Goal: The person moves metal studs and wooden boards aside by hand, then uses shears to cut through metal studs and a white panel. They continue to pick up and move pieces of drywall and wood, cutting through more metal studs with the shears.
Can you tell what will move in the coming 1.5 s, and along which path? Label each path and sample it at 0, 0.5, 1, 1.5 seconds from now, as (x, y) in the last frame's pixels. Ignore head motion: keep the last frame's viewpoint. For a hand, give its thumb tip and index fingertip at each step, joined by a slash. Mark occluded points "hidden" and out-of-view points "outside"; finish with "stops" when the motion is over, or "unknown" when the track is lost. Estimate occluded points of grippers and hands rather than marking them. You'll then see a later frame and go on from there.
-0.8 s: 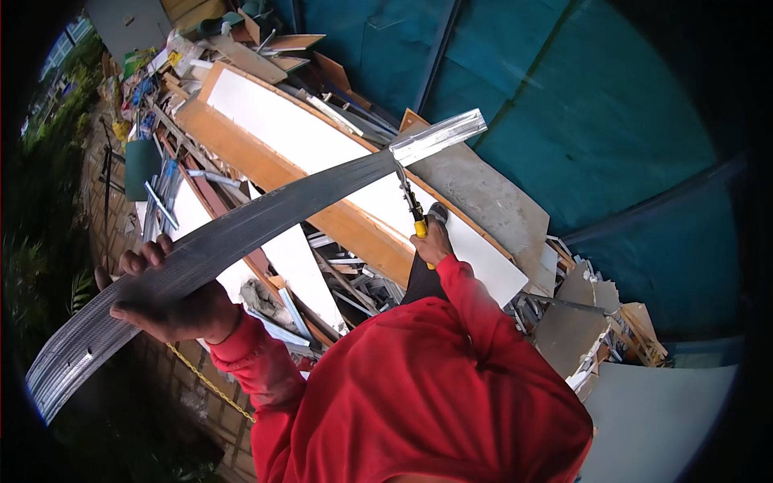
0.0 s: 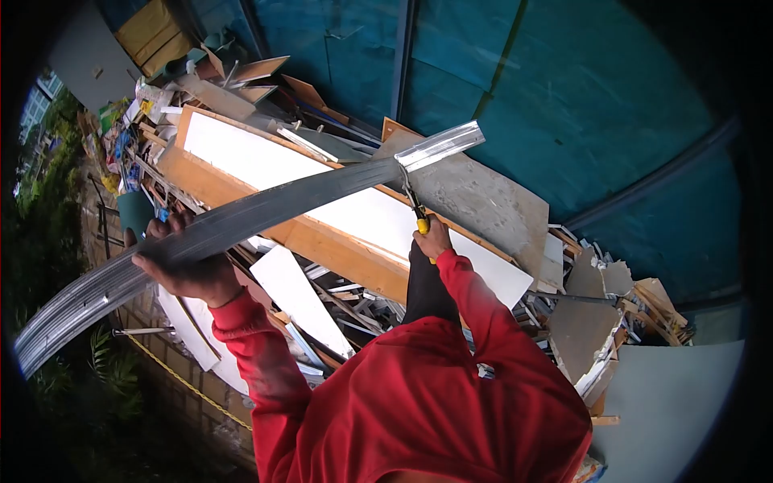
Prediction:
long gray metal stud: (230, 223) (235, 153) (219, 136) (131, 190)
yellow-handled shears: (417, 208) (417, 171) (418, 163) (434, 195)
left hand: (137, 264)/(146, 226) (151, 166)/(153, 145) (161, 135)/(179, 121) (173, 178)/(173, 169)
right hand: (414, 231)/(424, 222) (416, 193)/(425, 187) (416, 182)/(425, 177) (430, 212)/(435, 213)

